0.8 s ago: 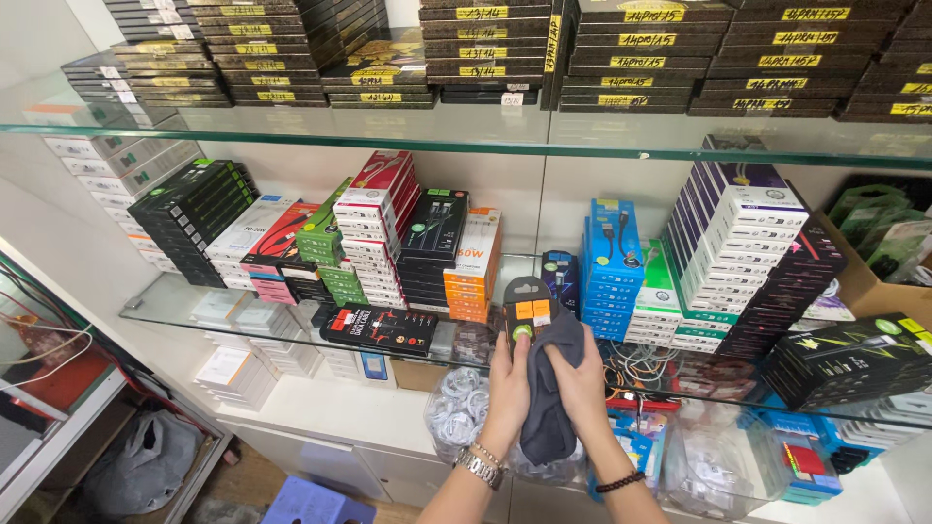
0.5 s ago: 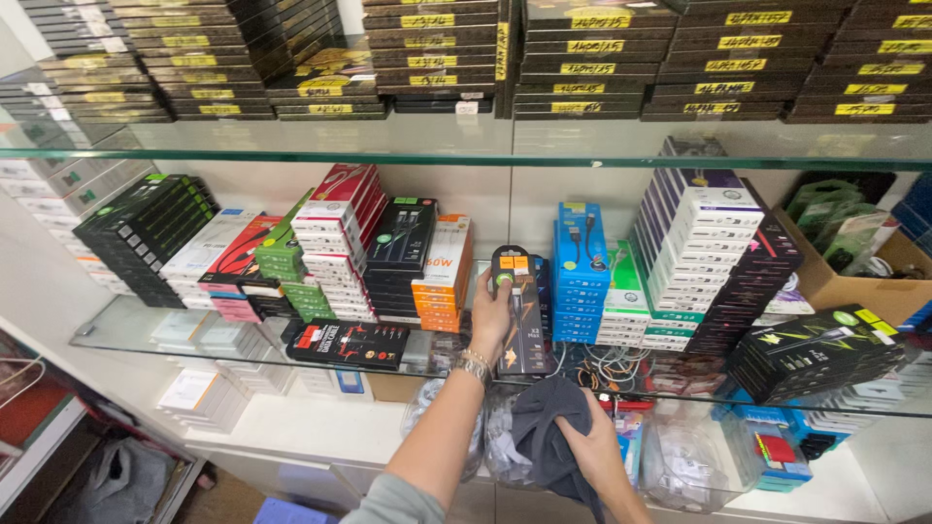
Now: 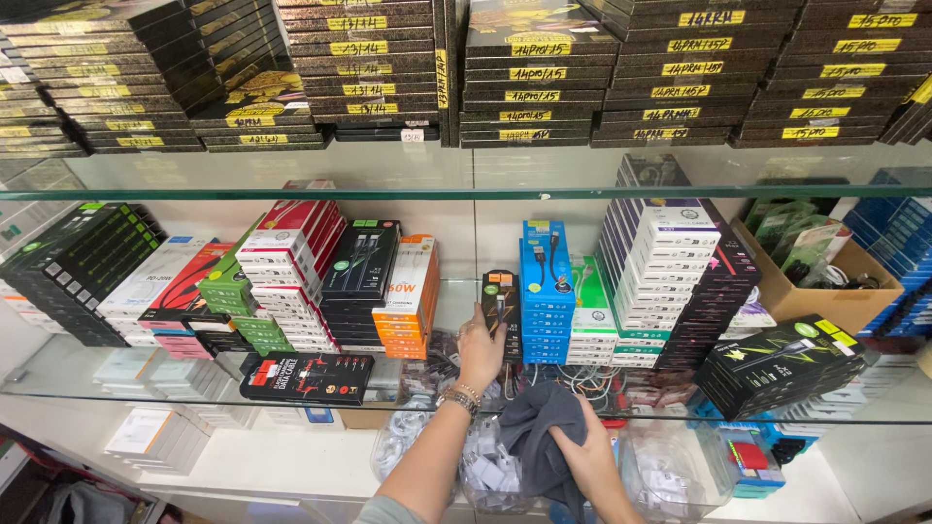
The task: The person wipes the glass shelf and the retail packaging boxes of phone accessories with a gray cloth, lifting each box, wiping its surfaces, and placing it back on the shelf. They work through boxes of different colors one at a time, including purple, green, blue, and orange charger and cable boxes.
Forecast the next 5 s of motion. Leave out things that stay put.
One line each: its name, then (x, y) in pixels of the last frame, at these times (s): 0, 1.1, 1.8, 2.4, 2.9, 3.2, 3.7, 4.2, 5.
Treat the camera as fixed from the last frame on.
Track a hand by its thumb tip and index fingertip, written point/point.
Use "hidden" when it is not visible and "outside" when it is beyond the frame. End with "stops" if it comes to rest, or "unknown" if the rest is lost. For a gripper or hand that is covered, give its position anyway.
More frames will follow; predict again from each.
gray cloth: (539, 434) (431, 424) (498, 422) (466, 472) (385, 440) (424, 461) (462, 463) stops
black cable box with orange label: (501, 311) (502, 305) (502, 305) (502, 305) (502, 305) (502, 305) (502, 305) (502, 305) (489, 295)
black and red data cable box: (307, 377) (388, 402) (479, 428) (388, 403) (331, 424) (366, 430) (479, 369) (475, 341) (441, 429)
left hand: (508, 320)/(473, 295) (382, 412)/(380, 403) (495, 437)/(492, 399) (362, 384)/(377, 369) (305, 410)/(324, 401) (347, 420)/(361, 412) (463, 351)/(483, 355) (453, 321)/(473, 323) (433, 412)/(436, 393)
right hand: (551, 428)/(560, 397) (452, 423)/(455, 366) (507, 373)/(519, 344) (463, 437)/(477, 398) (405, 438)/(406, 399) (428, 437)/(426, 398) (557, 386)/(536, 382) (525, 329)/(519, 332) (509, 321)/(499, 325)

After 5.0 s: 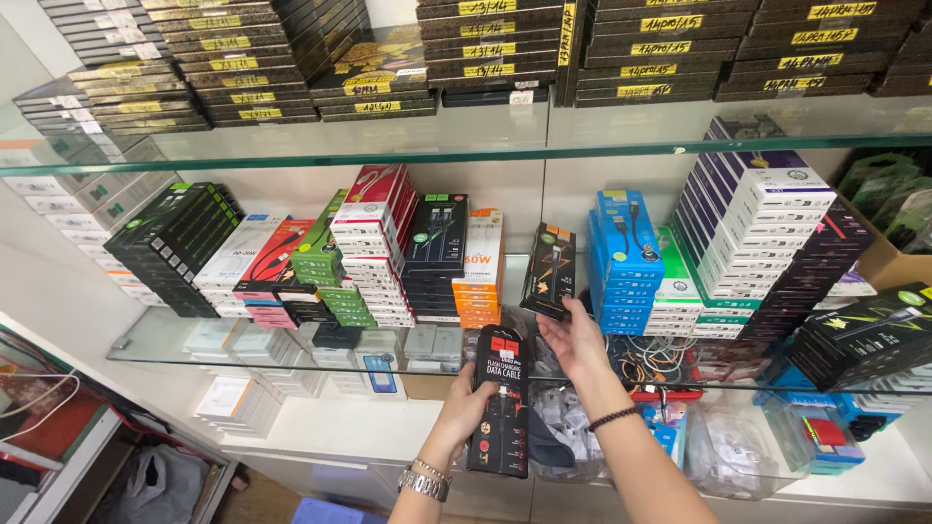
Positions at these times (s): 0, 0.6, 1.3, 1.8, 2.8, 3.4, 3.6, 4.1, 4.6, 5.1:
black cable box with orange label: (550, 269) (561, 305) (570, 285) (571, 283) (574, 273) stops
black and red data cable box: (501, 402) (561, 364) (566, 339) (567, 339) hidden hidden hidden hidden hidden hidden
stack of orange and white 60W boxes: (479, 266) (479, 266) (479, 266) (479, 266) (485, 260) (501, 279) (501, 301) (471, 347) (455, 389) (336, 320)
left hand: (494, 385)/(494, 367) (563, 295)/(535, 284) (561, 277)/(550, 265) (553, 267)/(539, 258) (448, 299)/(431, 269) (480, 323)/(483, 320) (476, 312)/(500, 314) (444, 389)/(435, 361) (451, 448)/(425, 407) (367, 313)/(356, 338)
right hand: (566, 297)/(555, 302) (588, 364)/(602, 345) (588, 349)/(576, 344) (604, 341)/(578, 340) (474, 261)/(476, 241) (519, 283)/(510, 290) (527, 319)/(517, 322) (503, 397)/(491, 380) (495, 445)/(497, 401) (390, 311)/(402, 306)

